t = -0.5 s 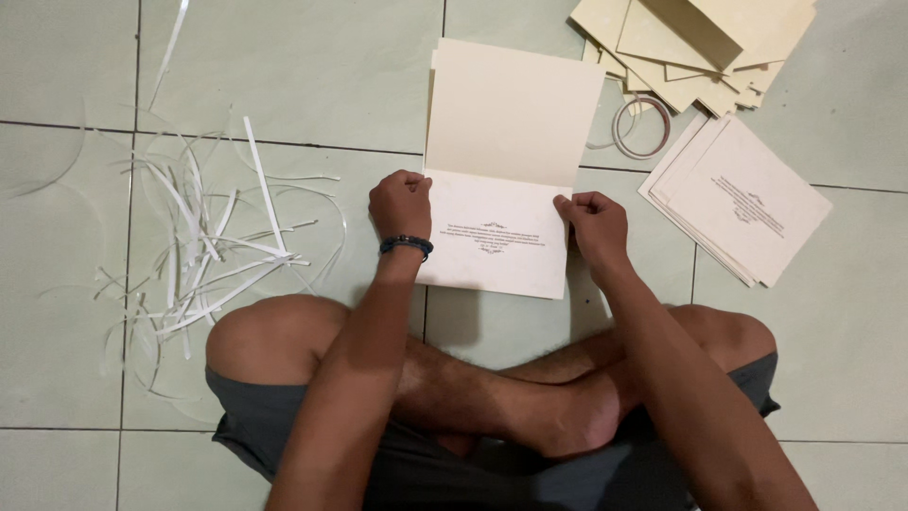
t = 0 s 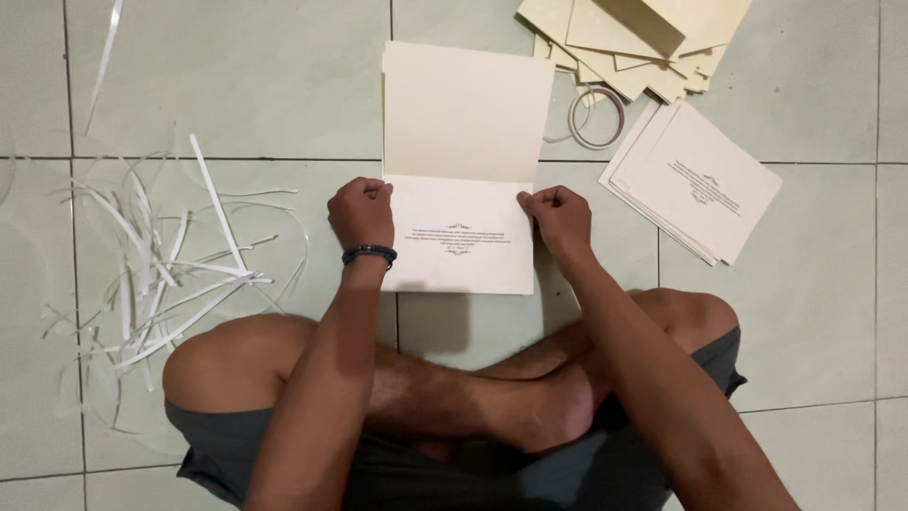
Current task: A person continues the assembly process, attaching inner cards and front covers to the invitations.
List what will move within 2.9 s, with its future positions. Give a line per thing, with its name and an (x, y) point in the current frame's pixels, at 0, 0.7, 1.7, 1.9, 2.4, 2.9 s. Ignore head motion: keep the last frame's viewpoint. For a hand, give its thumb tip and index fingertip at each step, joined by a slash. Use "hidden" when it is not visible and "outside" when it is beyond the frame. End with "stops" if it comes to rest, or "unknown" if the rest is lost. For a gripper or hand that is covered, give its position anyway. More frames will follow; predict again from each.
left hand: (386, 195)/(384, 196) (382, 196)/(380, 194) (382, 196)/(381, 197) (382, 198)/(381, 197) (441, 225)/(445, 195) (436, 225)/(427, 196)
right hand: (518, 208)/(529, 214) (521, 206)/(529, 213) (521, 206)/(529, 212) (525, 204)/(532, 211) (459, 243)/(447, 205) (500, 230)/(496, 204)

